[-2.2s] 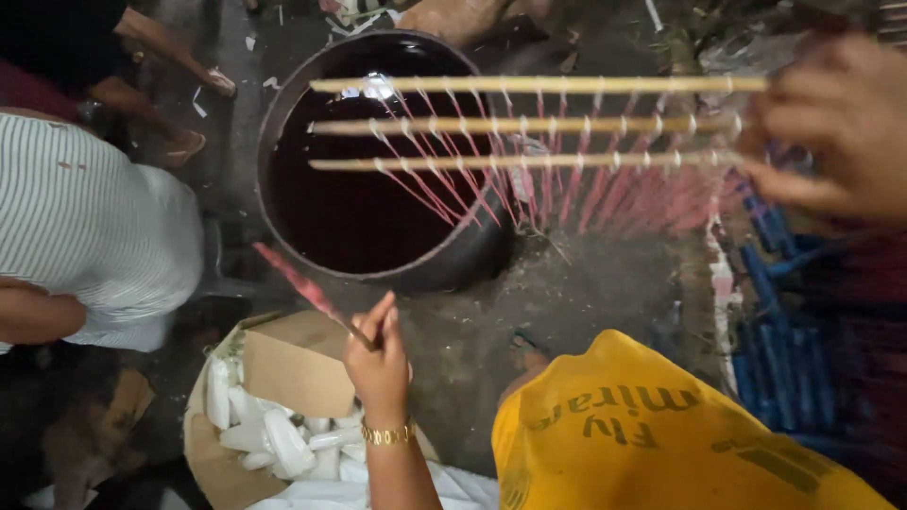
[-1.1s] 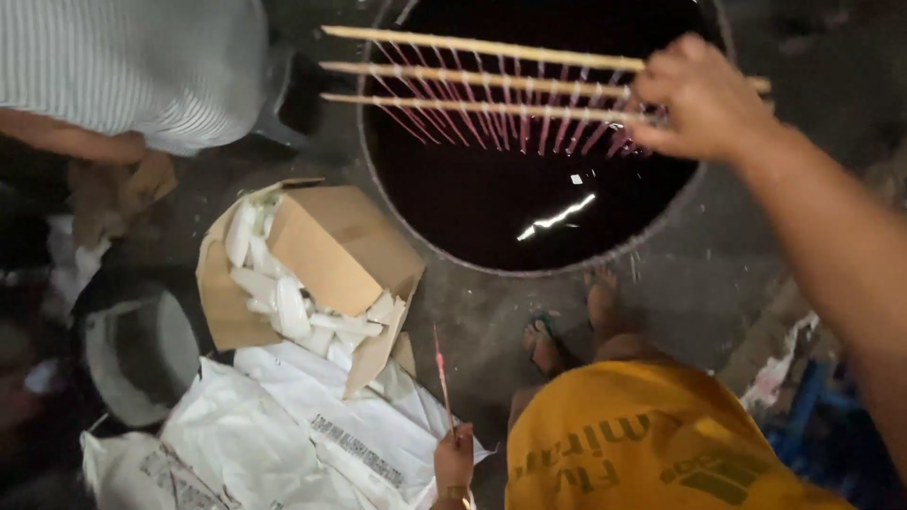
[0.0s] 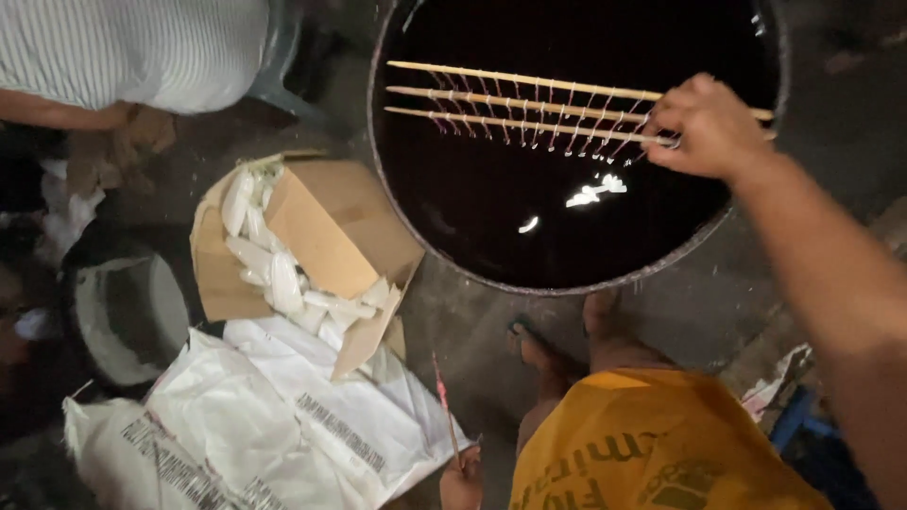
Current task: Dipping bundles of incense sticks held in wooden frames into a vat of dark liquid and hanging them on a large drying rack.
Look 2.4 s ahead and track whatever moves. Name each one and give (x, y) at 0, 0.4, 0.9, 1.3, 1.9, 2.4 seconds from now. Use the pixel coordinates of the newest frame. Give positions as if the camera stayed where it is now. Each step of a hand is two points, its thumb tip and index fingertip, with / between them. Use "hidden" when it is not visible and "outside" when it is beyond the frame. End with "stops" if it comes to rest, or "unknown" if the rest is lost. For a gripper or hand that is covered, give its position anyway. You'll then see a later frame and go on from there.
three wooden rods with hanging red strands: (553, 108) (566, 39) (561, 2) (536, 89) (536, 115) (566, 70)
thin stick with red-coated tip: (445, 404) (430, 383) (433, 375) (430, 376) (445, 402) (424, 378)
left hand: (469, 462)/(478, 452) (457, 441)/(466, 434) (454, 430)/(464, 423) (452, 429)/(460, 420) (467, 458)/(477, 448) (461, 418)/(462, 441)
right hand: (649, 152)/(651, 133) (732, 66)/(745, 43) (764, 25)/outside (659, 135)/(666, 117) (626, 158)/(630, 149) (713, 100)/(718, 76)

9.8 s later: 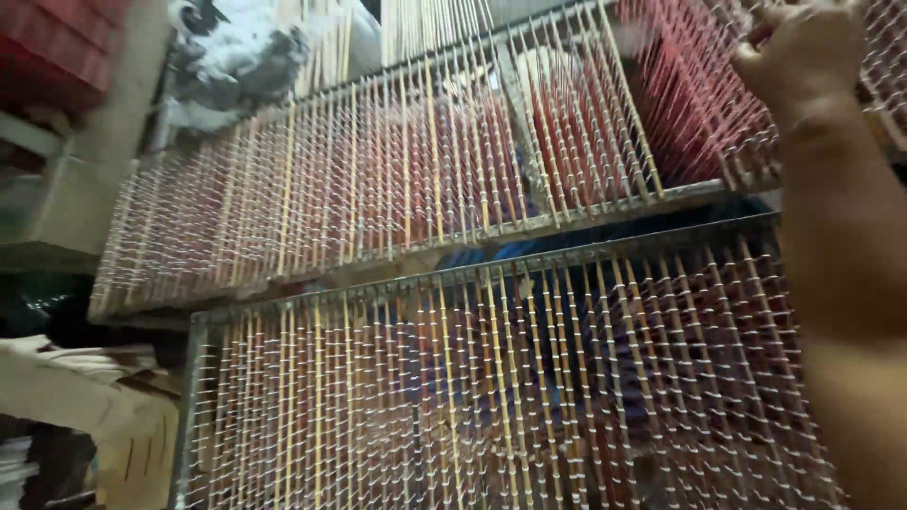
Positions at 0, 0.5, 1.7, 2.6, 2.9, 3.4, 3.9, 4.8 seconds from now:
three wooden rods with hanging red strands: (730, 64) (729, 152) outside hidden hidden hidden hidden hidden
right hand: (725, 40)/(753, 37) (834, 173)/(869, 162) outside unknown

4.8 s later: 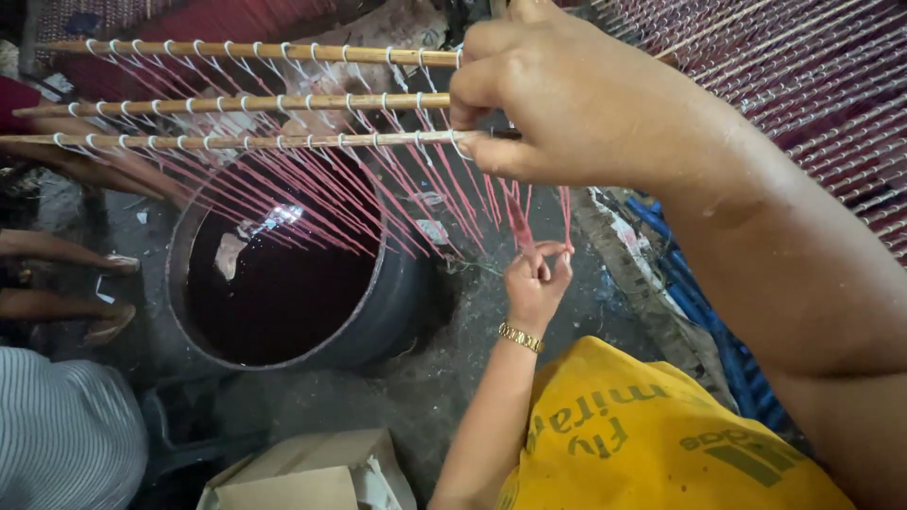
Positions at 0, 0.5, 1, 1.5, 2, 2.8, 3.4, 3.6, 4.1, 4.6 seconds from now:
three wooden rods with hanging red strands: (298, 125) (221, 112) (246, 180) (211, 245) (202, 236) (271, 249) (291, 258) (269, 239) (237, 203) (222, 214)
thin stick with red-coated tip: (522, 231) (523, 323) (393, 438) outside outside (415, 483) (433, 498) (426, 501) outside (408, 492)
left hand: (567, 257)/(567, 257) (537, 351)/(529, 334) (432, 478)/(437, 474) outside outside (457, 483)/(467, 480) (474, 499)/(480, 498) (472, 502)/(478, 498) (454, 507)/outside (458, 492)/(467, 497)
right hand: (470, 148)/(480, 137) (421, 114)/(429, 102) (379, 152)/(385, 140) (323, 196)/(317, 185) (285, 189)/(284, 182) (339, 218)/(336, 213) (352, 227)/(350, 223) (331, 197)/(329, 187) (293, 143)/(291, 137) (284, 170)/(281, 163)

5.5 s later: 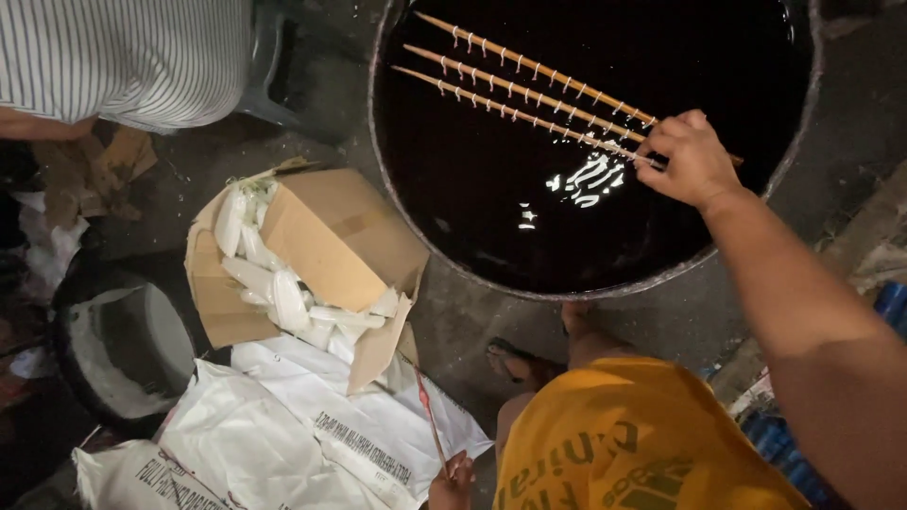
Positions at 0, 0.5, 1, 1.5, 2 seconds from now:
three wooden rods with hanging red strands: (546, 99) (575, 64) (584, 58) (594, 74) (881, 81)
thin stick with red-coated tip: (428, 414) (415, 384) (481, 218) (503, 198) (438, 216)
left hand: (466, 459)/(466, 456) (434, 430)/(458, 424) (458, 336)/(453, 294) (470, 313)/(463, 268) (417, 318)/(422, 282)
right hand: (638, 165)/(640, 154) (735, 131)/(739, 103) (809, 111)/(827, 79) (806, 149)/(820, 123) outside

